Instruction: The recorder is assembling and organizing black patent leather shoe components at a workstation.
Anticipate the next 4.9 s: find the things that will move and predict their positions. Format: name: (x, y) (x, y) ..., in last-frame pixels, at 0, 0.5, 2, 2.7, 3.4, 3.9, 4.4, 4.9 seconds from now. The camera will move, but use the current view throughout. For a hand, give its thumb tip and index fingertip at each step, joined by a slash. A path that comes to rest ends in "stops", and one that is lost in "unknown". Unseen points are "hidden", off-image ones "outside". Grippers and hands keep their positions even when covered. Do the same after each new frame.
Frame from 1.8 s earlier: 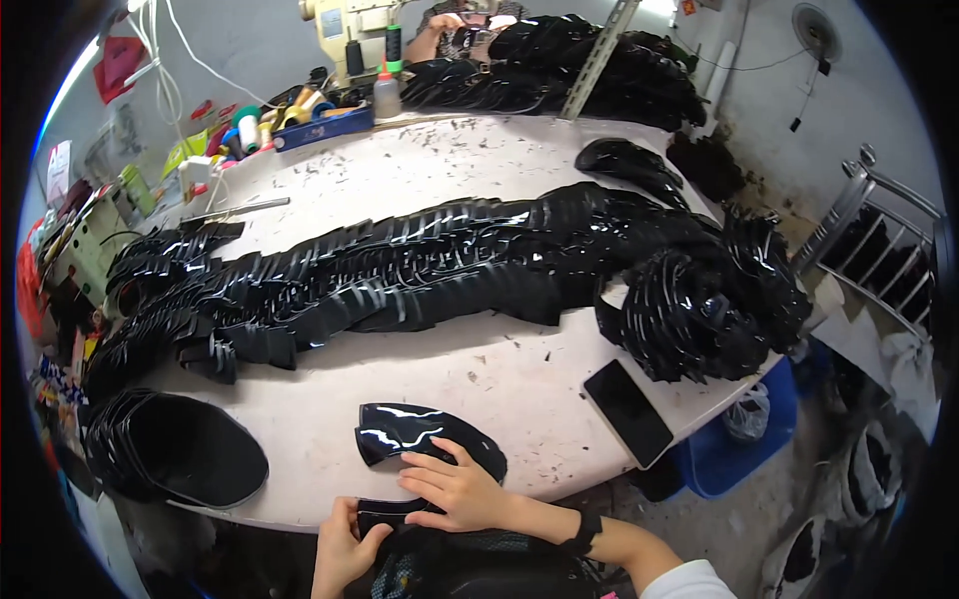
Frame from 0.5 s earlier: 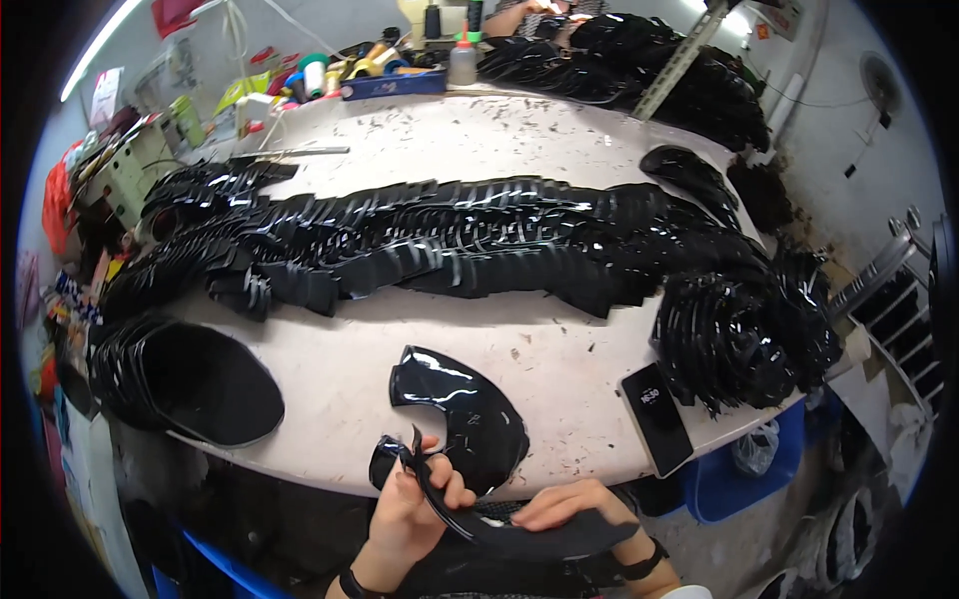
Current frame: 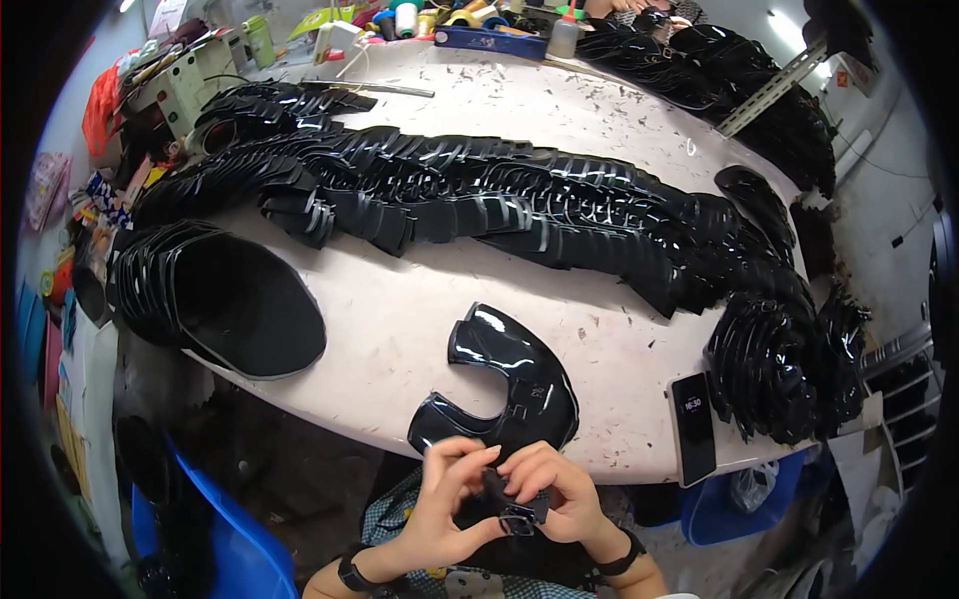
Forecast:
U-shaped black patent leather shoe vamp: (536, 398) (536, 398) (513, 446) (642, 423) (535, 515) (548, 516) (510, 415) (508, 410)
black leather strap piece with buckle: (514, 512) (466, 547) (384, 469) (457, 493) (481, 545) (487, 549) (489, 497) (499, 495)
left hand: (510, 523)/(496, 454) (448, 550)/(451, 534) (464, 502)/(467, 493) (457, 493)/(445, 485) (487, 526)/(495, 478) (499, 536)/(494, 530) (464, 486)/(467, 487) (464, 479)/(463, 486)
right hand: (515, 504)/(520, 496) (495, 542)/(501, 525) (507, 337)/(499, 349) (777, 427)/(751, 396) (509, 498)/(512, 490) (518, 514)/(520, 506) (493, 515)/(517, 488) (497, 504)/(518, 494)

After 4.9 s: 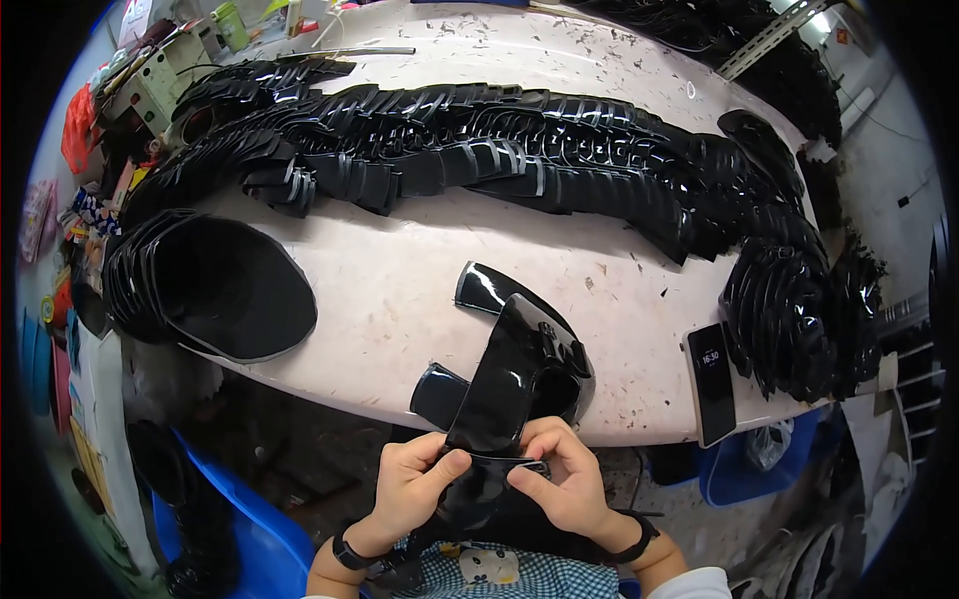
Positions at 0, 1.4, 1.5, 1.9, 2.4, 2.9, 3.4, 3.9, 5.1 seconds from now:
U-shaped black patent leather shoe vamp: (512, 371) (447, 401) (432, 389) (464, 391) (479, 424) (436, 474) (454, 562) (475, 579) (517, 544)
black leather strap piece with buckle: (506, 467) (486, 488) (478, 488) (494, 497) (459, 508) (433, 523) (513, 506) (501, 526) (446, 536)
left hand: (469, 451)/(469, 457) (456, 504)/(450, 462) (448, 502)/(444, 477) (470, 507)/(465, 487) (444, 510)/(447, 497) outside (500, 508)/(526, 489) (502, 544)/(492, 533) (469, 549)/(477, 523)
right hand: (506, 476)/(528, 464) (475, 531)/(544, 462) (481, 545)/(514, 472) (478, 511)/(496, 499) (469, 522)/(481, 498) (480, 552)/(456, 536) outside/(491, 594) (528, 521)/(532, 503) (564, 575)/(542, 560)

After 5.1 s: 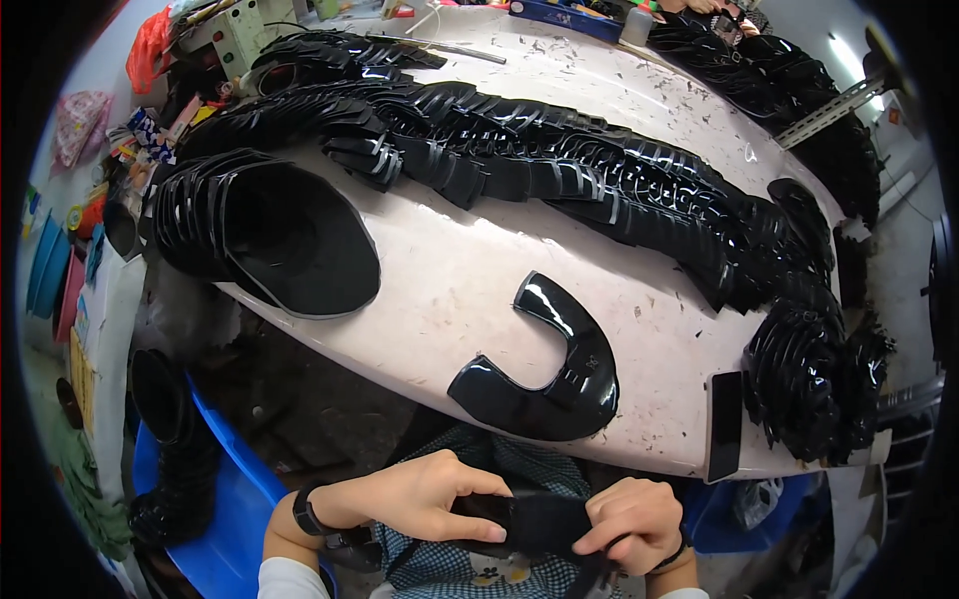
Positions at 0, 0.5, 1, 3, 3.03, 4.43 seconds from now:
U-shaped black patent leather shoe vamp: (554, 532) (552, 527) (548, 517) (565, 439) (563, 442) (519, 407)
black leather strap piece with buckle: (487, 517) (512, 515) (509, 511) (518, 490) (518, 490) (537, 470)
left hand: (501, 534)/(508, 511) (524, 537)/(539, 506) (523, 536)/(525, 512) (537, 508)/(528, 467) (536, 506)/(527, 468) (492, 454)/(506, 438)
right hand: (610, 555)/(578, 547) (525, 543)/(517, 477) (523, 527)/(524, 466) (530, 503)/(529, 485) (524, 504)/(527, 483) (544, 478)/(569, 491)

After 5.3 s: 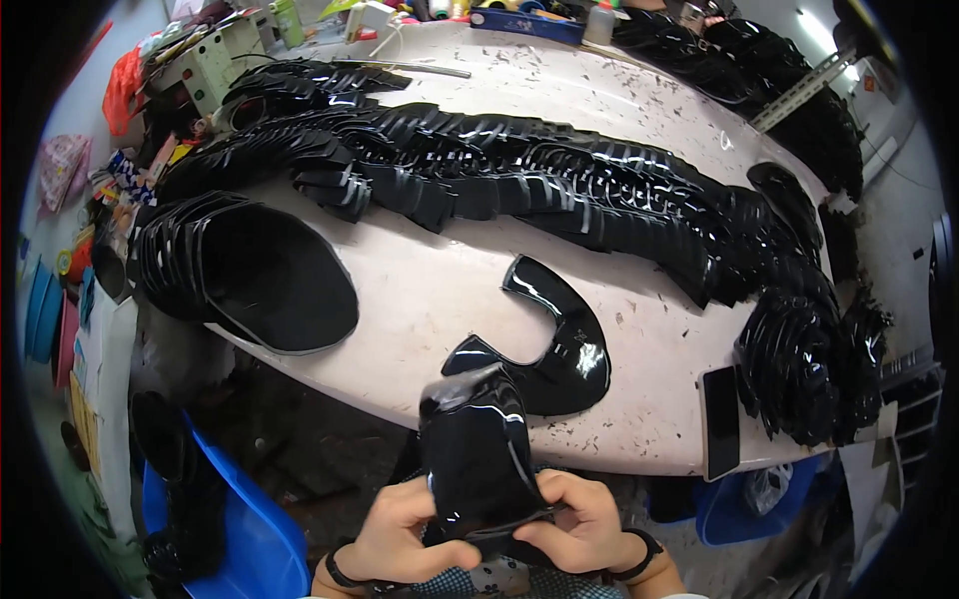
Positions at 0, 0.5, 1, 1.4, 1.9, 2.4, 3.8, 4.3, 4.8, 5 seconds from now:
U-shaped black patent leather shoe vamp: (477, 457) (384, 383) (294, 326) (278, 273) (290, 266) stops
U-shaped black patent leather shoe vamp: (575, 359) (575, 359) (575, 359) (575, 359) (575, 359) (575, 359) (575, 359) (575, 359) (585, 407) (577, 438)
black leather strap piece with buckle: (502, 532) (443, 429) (235, 269) (225, 233) hidden hidden hidden hidden hidden hidden
black leather strap piece with buckle: hidden hidden hidden hidden hidden hidden (552, 487) (513, 541) (489, 551) (483, 551)
left hand: (480, 544)/(462, 505) (316, 399)/(309, 379) (236, 315)/(222, 307) (227, 296)/(207, 288) (225, 315)/(210, 305) outside (543, 485)/(544, 427) (489, 547)/(483, 531) (486, 548)/(494, 534) (469, 548)/(478, 537)
right hand: (511, 535)/(527, 513) (426, 396)/(450, 340) (301, 248)/(303, 236) (269, 210)/(268, 194) (458, 417)/(446, 364) (683, 361)/(702, 342) (542, 478)/(554, 465) (535, 551)/(559, 530) (567, 298)/(576, 287) (570, 322)/(566, 322)

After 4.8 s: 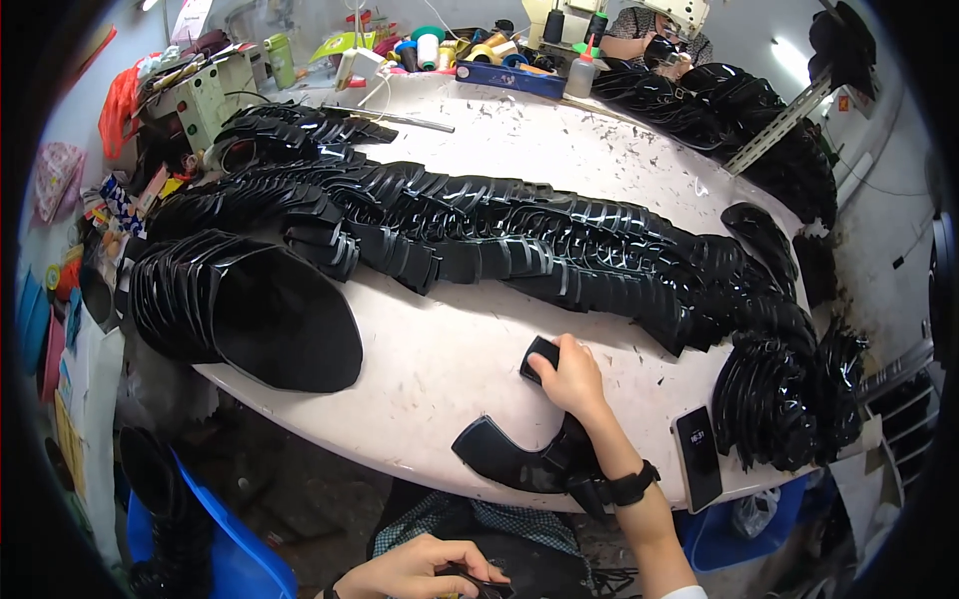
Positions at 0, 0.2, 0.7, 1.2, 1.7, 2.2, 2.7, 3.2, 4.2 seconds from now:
U-shaped black patent leather shoe vamp: (566, 452) (559, 484) (546, 539) (551, 546) (516, 434) (515, 431) (514, 452) (488, 433) (418, 447)
black leather strap piece with buckle: (482, 587) (477, 587) (516, 576) (522, 572) (515, 515) (514, 511) (532, 533) (512, 519) (446, 534)
left hand: (480, 585)/(487, 572) (464, 585)/(472, 575) (497, 540)/(508, 505) (505, 538)/(507, 528) (468, 504)/(467, 514) (465, 506)/(462, 517) (487, 544)/(494, 530) (487, 524)/(486, 505) (419, 551)/(408, 534)
right hand: (547, 352)/(555, 342) (549, 380)/(546, 380) (517, 513)/(525, 507) (518, 523)/(517, 513) (504, 528)/(524, 515) (504, 521)/(519, 512) (514, 537)/(542, 520) (506, 529)/(534, 498) (468, 566)/(469, 541)

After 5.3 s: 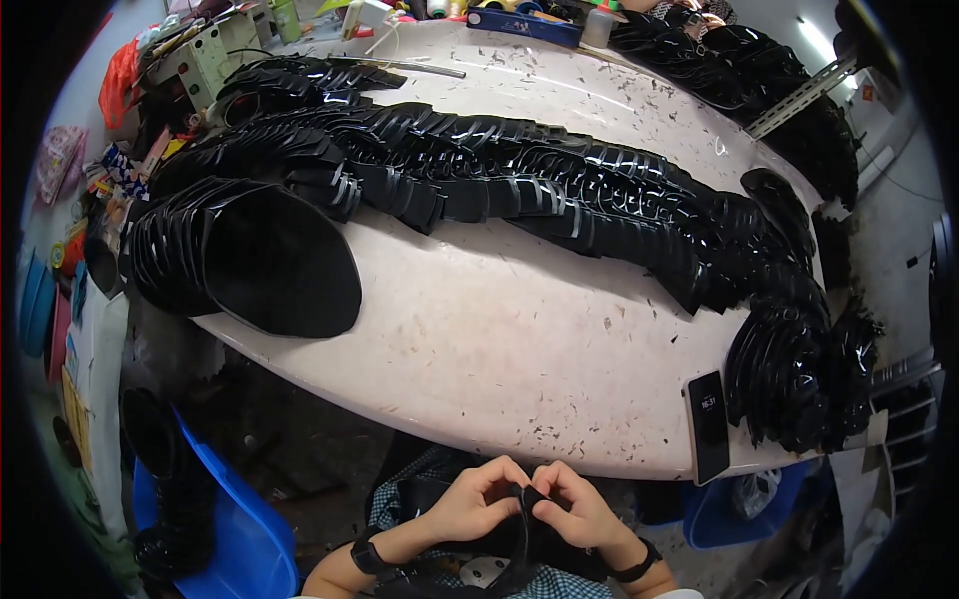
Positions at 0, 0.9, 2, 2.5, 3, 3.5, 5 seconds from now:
U-shaped black patent leather shoe vamp: (502, 577) (502, 567) (522, 529) (525, 527) (535, 502) (526, 499) (483, 407)
black leather strap piece with buckle: (526, 509) (445, 507) (482, 523) (483, 501) (491, 493) (493, 524) (526, 446)
left hand: (521, 498)/(521, 482) (447, 510)/(451, 467) (496, 549)/(498, 528) (498, 526)/(494, 501) (516, 523)/(510, 509) (524, 532)/(524, 509) (441, 434)/(465, 420)
right hand: (531, 508)/(539, 497) (573, 498)/(519, 493) (497, 540)/(494, 479) (503, 506)/(508, 477) (515, 485)/(525, 479) (509, 492)/(525, 474) (503, 478)/(525, 479)

